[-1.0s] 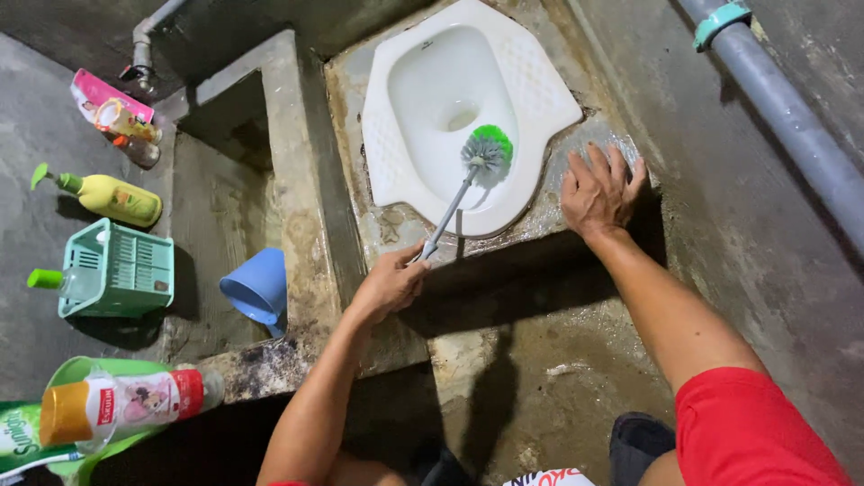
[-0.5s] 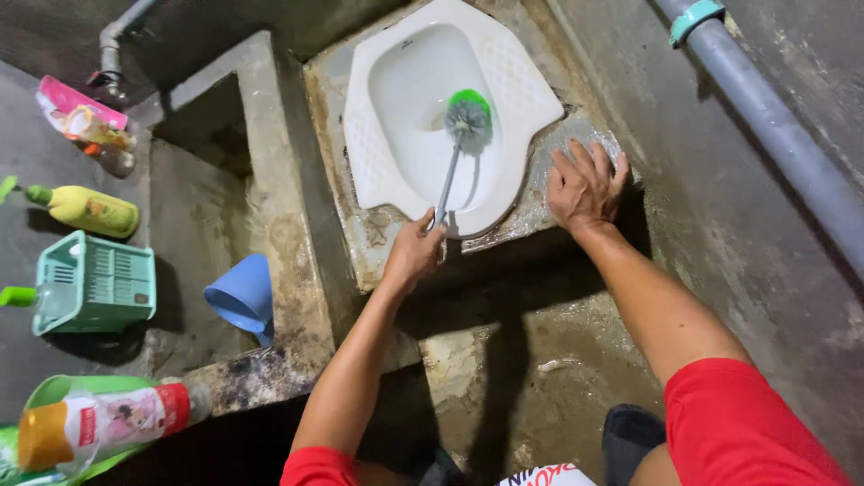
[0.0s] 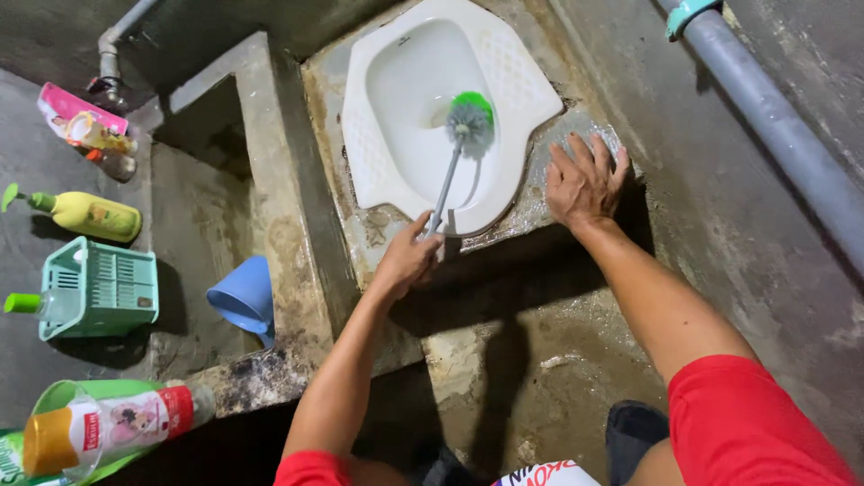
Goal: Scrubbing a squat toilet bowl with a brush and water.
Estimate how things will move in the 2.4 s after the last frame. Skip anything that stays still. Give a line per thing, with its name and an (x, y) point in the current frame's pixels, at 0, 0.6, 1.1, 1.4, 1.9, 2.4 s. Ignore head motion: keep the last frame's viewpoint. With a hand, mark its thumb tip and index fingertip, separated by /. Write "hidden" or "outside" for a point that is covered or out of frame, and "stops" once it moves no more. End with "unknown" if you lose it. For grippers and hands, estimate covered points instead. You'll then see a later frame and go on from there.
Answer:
gray and green toilet brush: (458, 151) (456, 169) (457, 168) (454, 168) (455, 171) (454, 144)
left hand: (440, 240)/(438, 213) (437, 255)/(431, 230) (439, 252)/(438, 223) (431, 256)/(430, 228) (426, 267)/(423, 235) (446, 227)/(441, 194)

